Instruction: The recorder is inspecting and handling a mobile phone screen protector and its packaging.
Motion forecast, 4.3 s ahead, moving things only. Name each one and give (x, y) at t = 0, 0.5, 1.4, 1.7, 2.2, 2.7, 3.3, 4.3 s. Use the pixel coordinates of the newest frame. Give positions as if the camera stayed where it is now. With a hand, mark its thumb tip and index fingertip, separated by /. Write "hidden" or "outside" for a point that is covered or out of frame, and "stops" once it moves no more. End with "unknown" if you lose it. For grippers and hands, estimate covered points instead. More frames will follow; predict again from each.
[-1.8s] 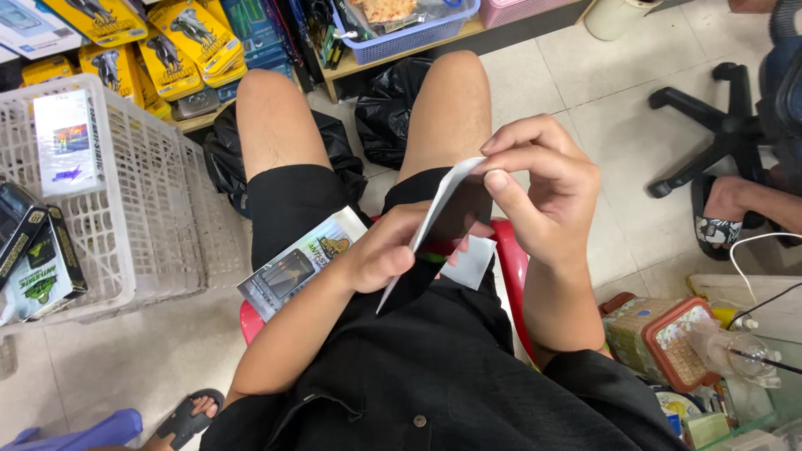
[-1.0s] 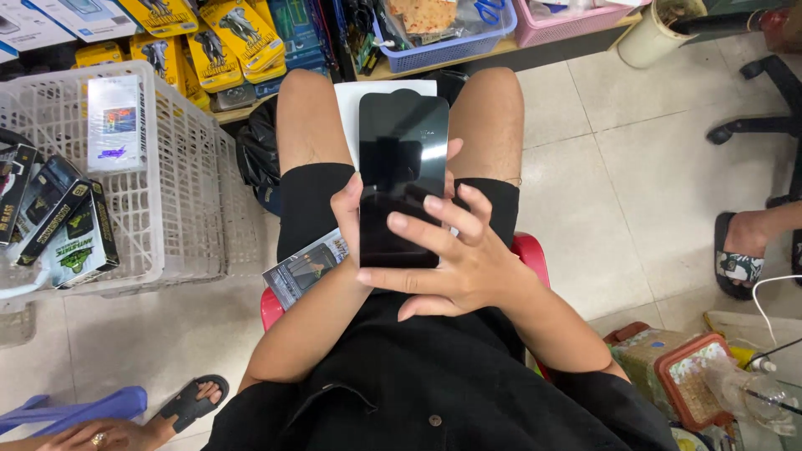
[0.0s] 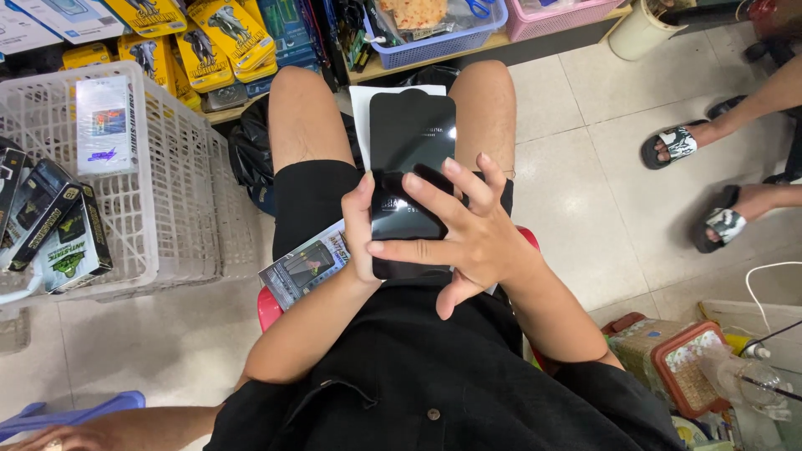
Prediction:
black glass screen protector: (411, 183) (448, 219) (527, 210) (607, 197) (568, 185) (527, 189) hidden hidden
white protector sleeve: (362, 135) (430, 166) (437, 204) (437, 205) (442, 204) (434, 205) (433, 198) (454, 196)
silver anti-static screen protector box: (307, 264) (307, 264) (307, 264) (307, 264) (307, 264) (307, 264) (307, 264) (372, 228)
left hand: (363, 174)/(426, 177) (416, 196)/(474, 217) (438, 208)/(436, 194) (439, 212)/(432, 195) (440, 209)/(429, 189) (434, 211)/(436, 196) (435, 197)/(438, 176) (380, 251)/(359, 180)
right hand: (442, 328)/(379, 248) (512, 220)/(450, 141) (603, 188)/(632, 167) (695, 203)/(789, 173) (643, 188)/(686, 175) (580, 185)/(641, 169) (457, 215)/(454, 187) (499, 204)/(523, 181)

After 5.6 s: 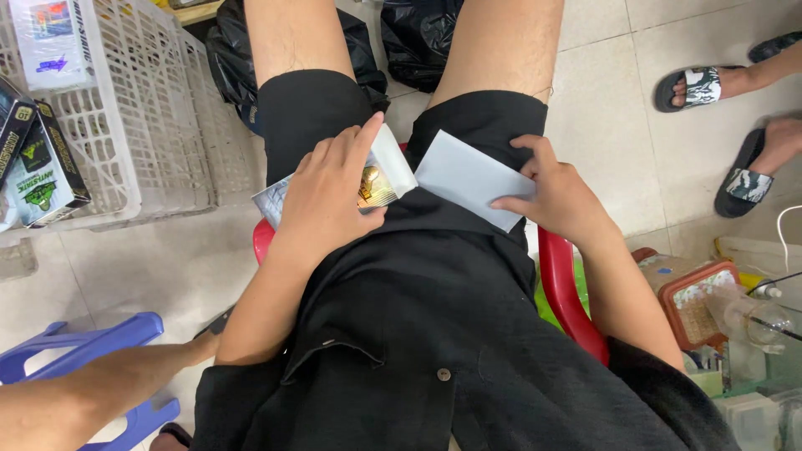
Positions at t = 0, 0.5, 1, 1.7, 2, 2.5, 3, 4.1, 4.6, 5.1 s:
black glass screen protector: hidden hidden (544, 150) (538, 202) (675, 212) (479, 257) (421, 157) (443, 120) (465, 158) (488, 173)
white protector sleeve: (475, 179) (476, 260) (478, 208) (482, 233) (447, 149) (454, 232) (342, 133) (371, 97) (418, 109) (449, 139)
silver anti-static screen protector box: (357, 182) (285, 246) stops
left hand: (380, 210)/(376, 114) (475, 289)/(538, 164) (475, 231)/(545, 153) (474, 279)/(534, 195) (453, 212)/(485, 161) (430, 281)/(537, 209) (362, 174)/(486, 107) (380, 109)/(482, 119) (420, 119)/(502, 136) (444, 158)/(514, 164)
right hand: (493, 206)/(517, 143) (538, 228)/(570, 193) (533, 155)/(566, 153) (540, 206)/(565, 184) outside (544, 166)/(551, 161) (431, 325)/(409, 271) (453, 325)/(387, 242) (525, 241)/(440, 129) (552, 125)/(539, 50)

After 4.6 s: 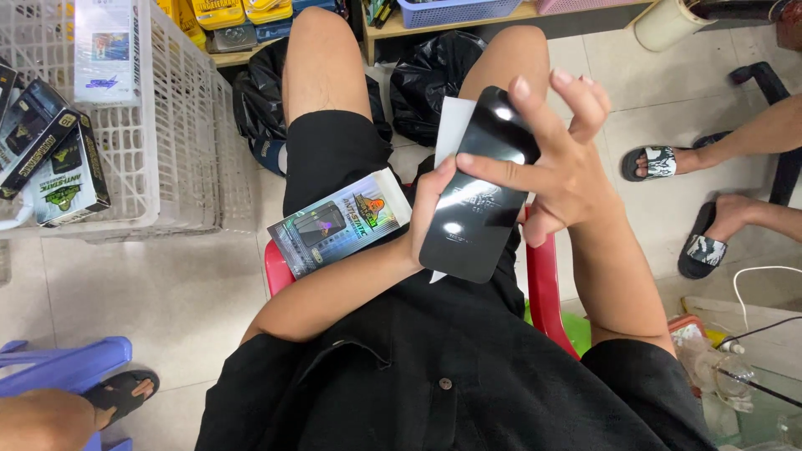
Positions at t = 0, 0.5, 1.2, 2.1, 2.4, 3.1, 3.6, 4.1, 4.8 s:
black glass screen protector: (482, 185) (505, 195) (672, 191) (649, 175) (583, 172) hidden hidden hidden hidden
white protector sleeve: (450, 140) (475, 162) (495, 196) (491, 202) (486, 192) (468, 178) (470, 171) (494, 207) (479, 200)
silver anti-static screen protector box: (340, 222) (340, 222) (340, 222) (340, 222) (340, 222) (340, 222) (374, 203) (367, 196) (365, 206)
left hand: (444, 152)/(512, 172) (469, 180)/(522, 195) (468, 186)/(476, 166) (482, 194)/(488, 170) (479, 184)/(483, 168) (452, 184)/(455, 147) (399, 233)/(383, 160) (392, 230)/(373, 173) (406, 240)/(379, 208)
right hand: (534, 254)/(464, 159) (562, 156)/(551, 103) outside/(784, 198) (708, 193)/(737, 166) (637, 185)/(679, 154) (489, 182)/(495, 140) (511, 183)/(528, 170) (545, 217)/(569, 203) (519, 210)/(547, 193)

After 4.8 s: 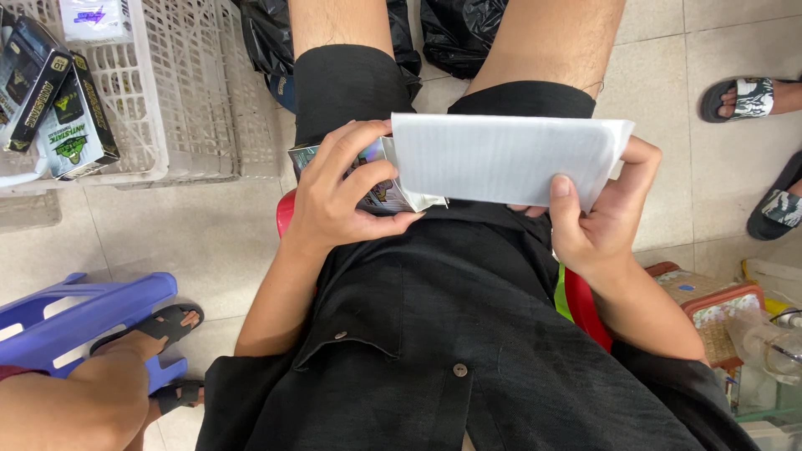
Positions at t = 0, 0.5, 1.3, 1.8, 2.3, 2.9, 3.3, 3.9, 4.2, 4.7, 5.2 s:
white protector sleeve: (508, 160) (483, 168) hidden hidden hidden hidden hidden hidden hidden hidden hidden
silver anti-static screen protector box: (366, 175) (374, 180) (423, 178) (416, 176) (411, 173) (402, 174) (405, 173) (401, 157) (411, 151) outside outside
left hand: (419, 207)/(386, 172) (439, 220)/(435, 162) (455, 225)/(448, 158) (466, 221)/(445, 168) (460, 206)/(437, 166) (452, 217)/(440, 192) (448, 218)/(443, 198) (443, 202)/(427, 142) (403, 177)/(410, 129) outside outside
right hand: (557, 174)/(595, 153) (500, 199)/(509, 128) (458, 224)/(472, 145) (462, 198)/(455, 147) (453, 199)/(443, 145) (456, 204)/(437, 146) (445, 216)/(435, 152) (436, 168)/(436, 95) (464, 166)/(445, 108) outside outside

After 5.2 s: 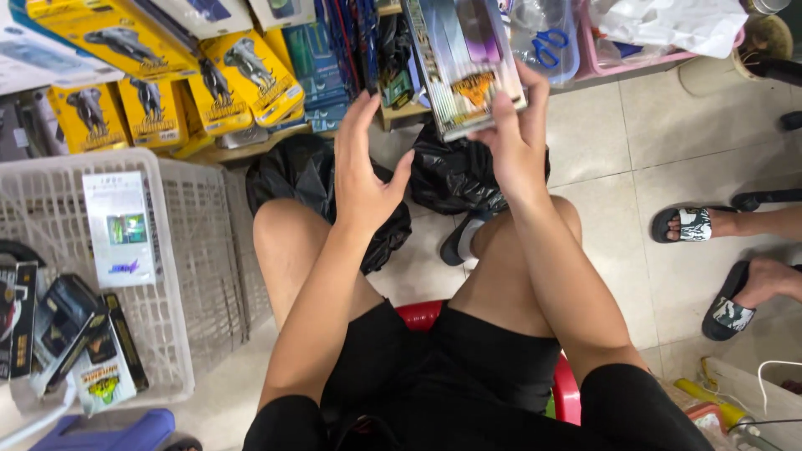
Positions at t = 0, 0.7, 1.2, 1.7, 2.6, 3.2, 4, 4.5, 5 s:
silver anti-static screen protector box: (461, 56) outside outside hidden hidden hidden hidden hidden hidden
dark blue anti-static screen protector box: (65, 328) (65, 328) (65, 328) (65, 328) (65, 328) (31, 290) (91, 315) (316, 294) (501, 401)
left hand: (412, 152)/(377, 96) (428, 142)/(415, 96) (423, 140)/(413, 100) (419, 139)/(408, 100) (321, 133)/(288, 93) (77, 292)/(4, 288) (110, 346)/(70, 315) (250, 329)/(245, 286) (421, 424)/(492, 366)
right hand: (503, 94)/(510, 65) (422, 27)/(442, 5) outside outside (329, 141)/(317, 90) (250, 347)/(196, 323) (222, 331)/(183, 310) (356, 347)/(333, 276) outside/(605, 410)

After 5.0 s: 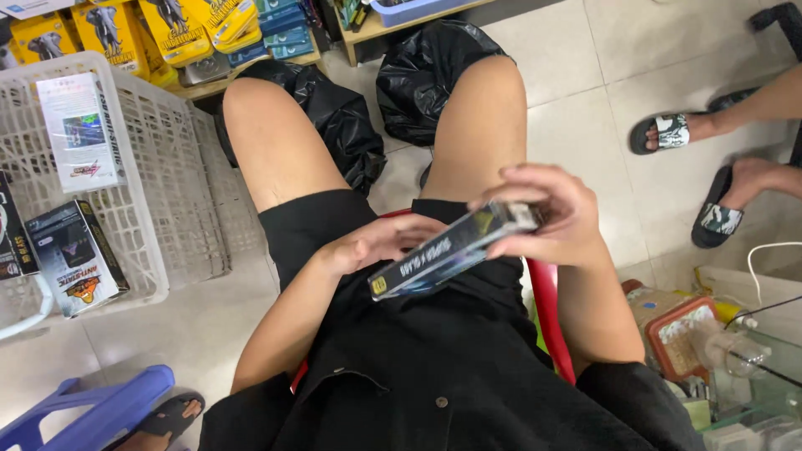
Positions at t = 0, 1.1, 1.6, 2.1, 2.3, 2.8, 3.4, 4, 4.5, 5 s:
dark blue anti-static screen protector box: (451, 251) (433, 246) (433, 241) (432, 238) (420, 246) (411, 266) (346, 252) (274, 191) (333, 235) (332, 233)
stack of white sleeved screen protectors: hidden hidden hidden (472, 259) (469, 261) (464, 265) (458, 269) (519, 246) (487, 254) (496, 253)
left hand: (363, 241)/(438, 219) (427, 300)/(453, 237) (428, 298)/(453, 235) (430, 308)/(454, 234) (375, 324)/(432, 252) (444, 390)/(388, 258) (356, 394)/(313, 258) (202, 269)/(246, 207) (320, 256)/(290, 230) (312, 244)/(284, 234)
right hand: (491, 253)/(504, 174) (465, 291)/(481, 269) (471, 279)/(483, 260) (484, 272)/(505, 284) (504, 260)/(535, 245) (526, 240)/(476, 225) (460, 259)/(433, 232) (552, 241)/(546, 217) (503, 256)/(513, 238) (535, 240)/(540, 229)

